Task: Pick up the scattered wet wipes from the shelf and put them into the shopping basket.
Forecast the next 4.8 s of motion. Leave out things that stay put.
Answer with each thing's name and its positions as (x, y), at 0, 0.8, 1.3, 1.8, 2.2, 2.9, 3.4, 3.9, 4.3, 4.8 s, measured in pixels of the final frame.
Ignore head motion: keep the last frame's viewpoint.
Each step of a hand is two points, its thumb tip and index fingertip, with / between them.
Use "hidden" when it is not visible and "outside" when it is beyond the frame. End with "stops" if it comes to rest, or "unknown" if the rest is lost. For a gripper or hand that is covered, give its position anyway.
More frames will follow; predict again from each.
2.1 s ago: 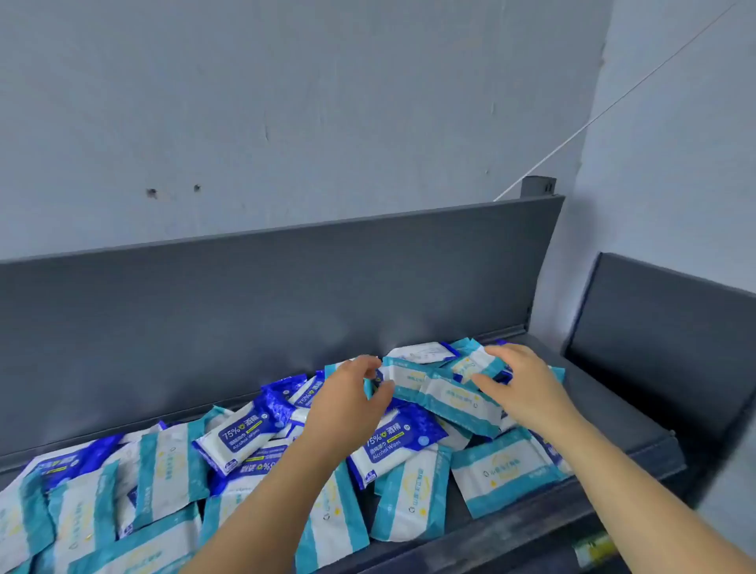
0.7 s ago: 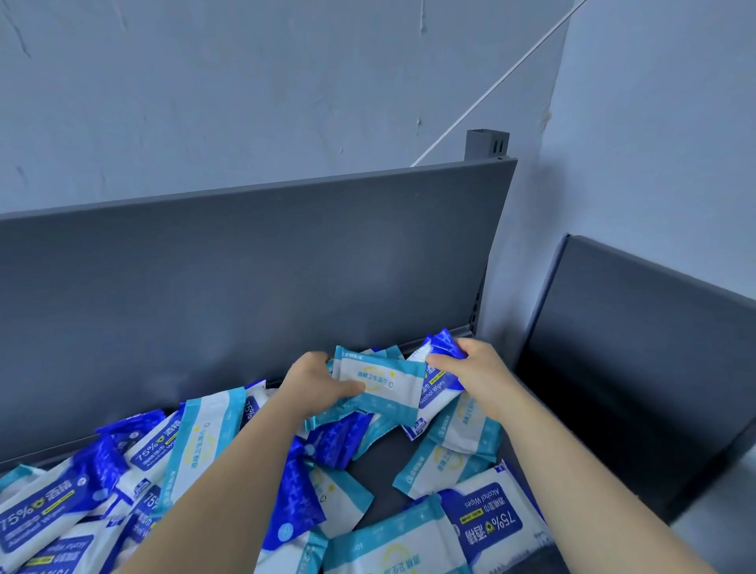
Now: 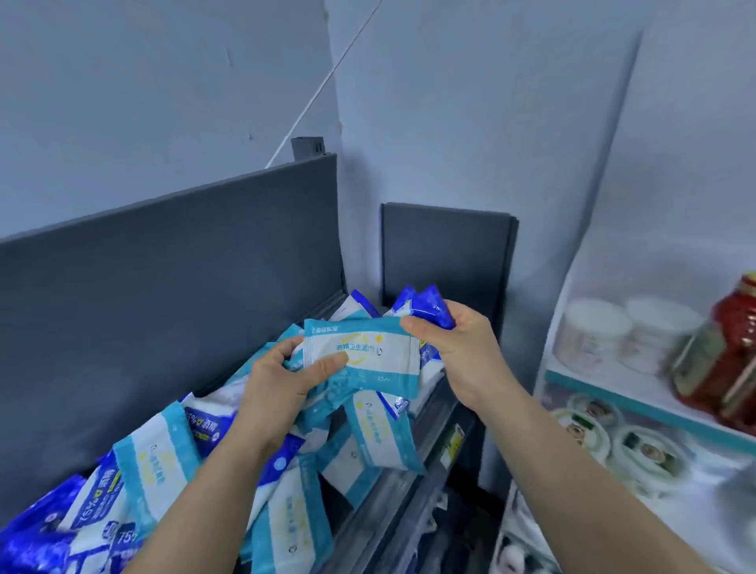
bunch of teal and blue wet wipe packs: (366, 361) (322, 424) (340, 380) hidden hidden hidden hidden hidden hidden hidden
left hand: (347, 363)/(330, 344) (307, 405)/(281, 380) (318, 354)/(294, 322) outside unknown
right hand: (401, 325)/(404, 316) (353, 394)/(379, 365) (398, 356)/(394, 344) unknown

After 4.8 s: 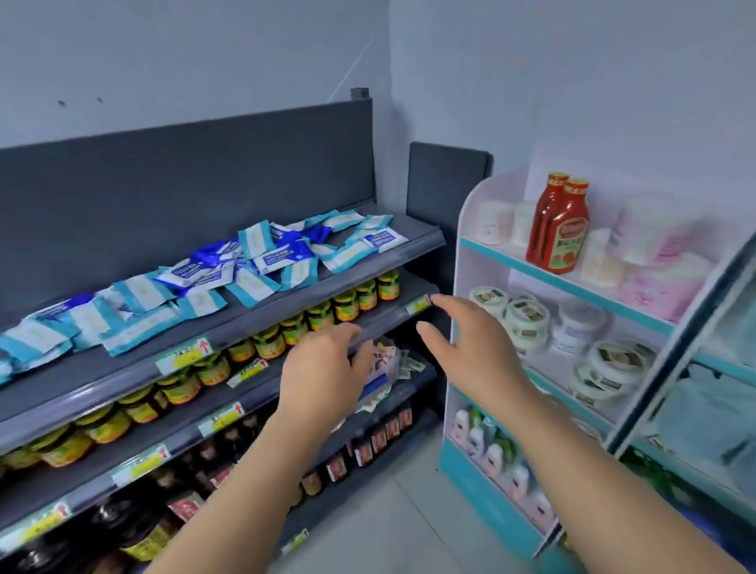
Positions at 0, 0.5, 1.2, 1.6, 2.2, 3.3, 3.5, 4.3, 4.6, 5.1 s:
bunch of blue and teal wet wipe packs: (325, 257) (325, 257) (326, 254) (325, 253) (353, 221) (372, 206) (406, 245) outside outside outside
left hand: (371, 338)/(362, 328) (315, 257)/(294, 244) (323, 261)/(291, 253) (319, 258)/(291, 263) (343, 214)/(335, 224) (367, 207)/(365, 204) (403, 241)/(402, 236) outside outside outside
right hand: (421, 320)/(430, 290) (352, 239)/(366, 227) (347, 249)/(362, 238) (348, 243)/(356, 229) (383, 212)/(385, 213) (401, 202)/(412, 200) (439, 245)/(455, 243) unknown

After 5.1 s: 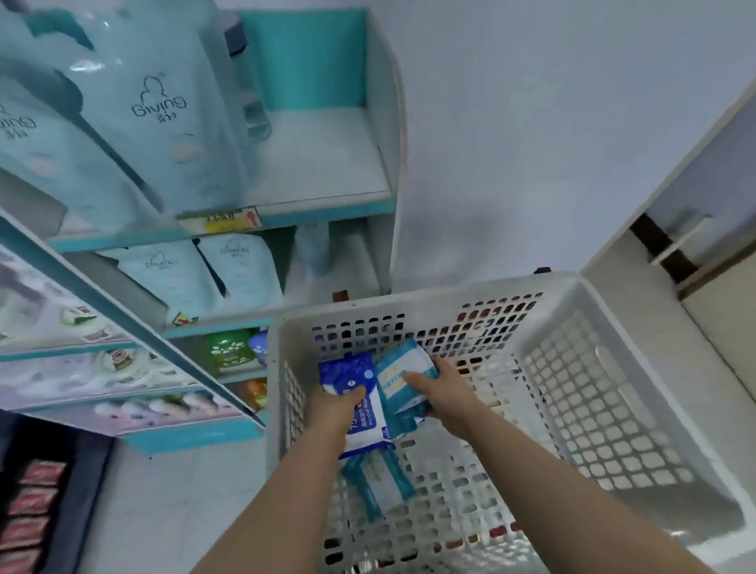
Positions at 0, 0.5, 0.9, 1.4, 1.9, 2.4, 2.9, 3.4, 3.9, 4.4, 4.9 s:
bunch of blue and teal wet wipe packs: (377, 394) (365, 405) (377, 419) stops
left hand: (365, 387)/(347, 385) (349, 410)/(327, 413) (323, 380)/(304, 370) outside unknown
right hand: (404, 375)/(413, 364) (394, 388)/(388, 374) (347, 364)/(338, 340) outside unknown

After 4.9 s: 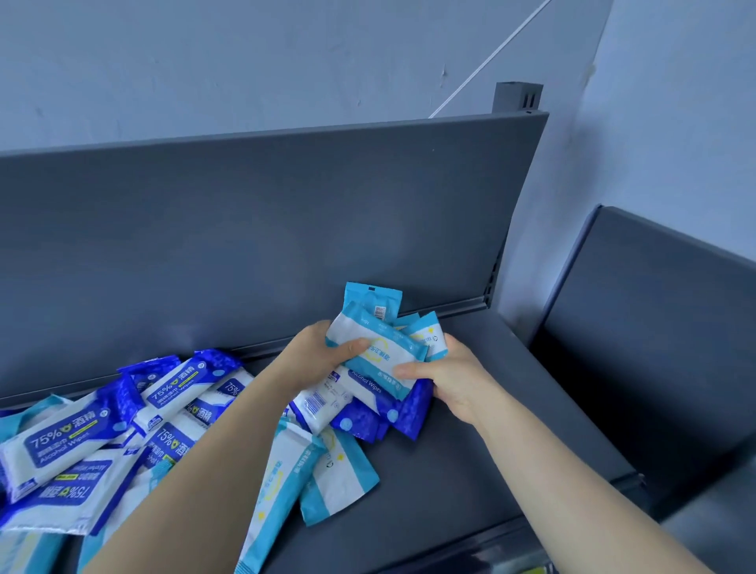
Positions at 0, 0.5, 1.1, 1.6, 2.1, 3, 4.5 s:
bunch of teal and blue wet wipe packs: (380, 359) (393, 288) (438, 311) hidden hidden hidden hidden
left hand: (370, 339)/(355, 340) (379, 260)/(365, 251) (416, 281)/(408, 270) unknown
right hand: (392, 378)/(401, 345) (409, 293)/(419, 265) (455, 335)/(479, 296) unknown

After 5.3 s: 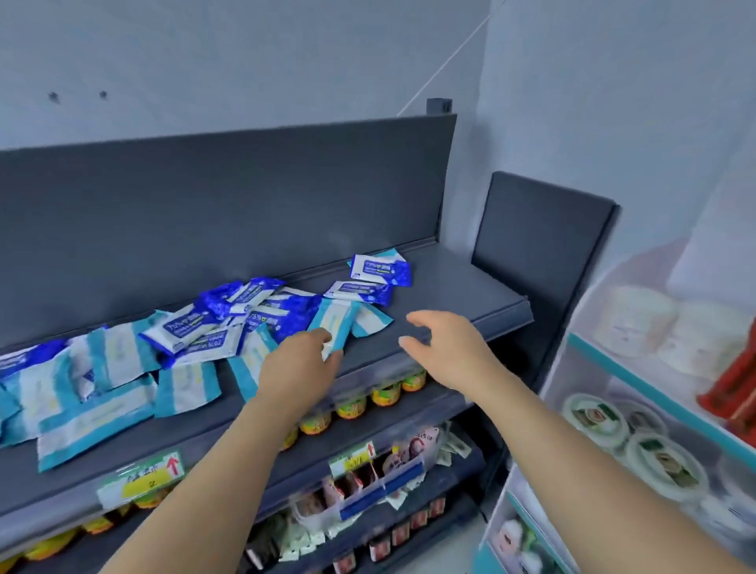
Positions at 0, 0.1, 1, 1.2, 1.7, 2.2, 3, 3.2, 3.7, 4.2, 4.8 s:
bunch of teal and blue wet wipe packs: (364, 293) (364, 293) (370, 291) (372, 285) (376, 288) (387, 278) (691, 531) hidden hidden hidden hidden
left hand: (340, 345)/(329, 333) (331, 335)/(318, 323) (351, 283)/(329, 288) (351, 275)/(333, 280) (368, 277)/(340, 280) (379, 266)/(356, 263) (699, 497)/(674, 428) outside unknown
right hand: (400, 335)/(406, 311) (388, 316)/(392, 298) (382, 272)/(383, 260) (385, 270)/(379, 268) (380, 271)/(385, 271) (398, 262)/(400, 264) outside unknown

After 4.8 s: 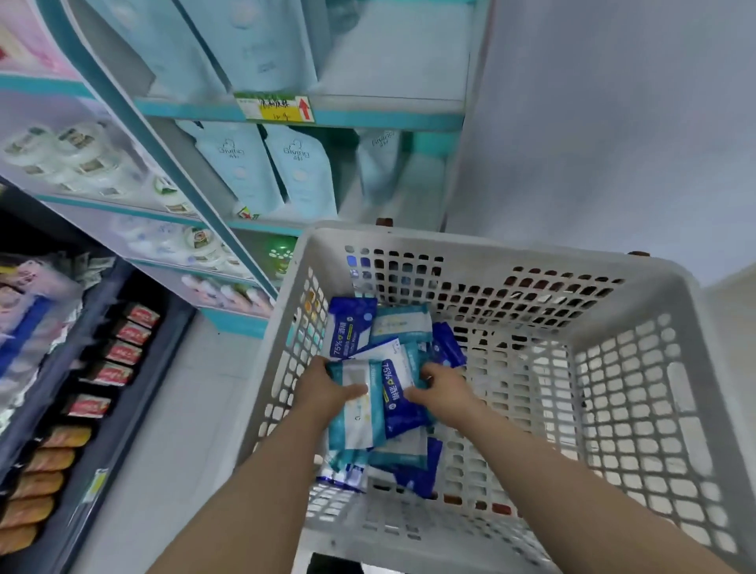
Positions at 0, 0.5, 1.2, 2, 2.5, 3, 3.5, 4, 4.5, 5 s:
bunch of teal and blue wet wipe packs: (378, 400) (375, 419) hidden hidden hidden hidden hidden hidden hidden hidden
left hand: (367, 390)/(339, 367) (347, 342)/(333, 333) outside outside outside outside outside outside outside outside
right hand: (405, 389)/(410, 376) (397, 353)/(400, 329) outside outside outside outside outside outside outside outside

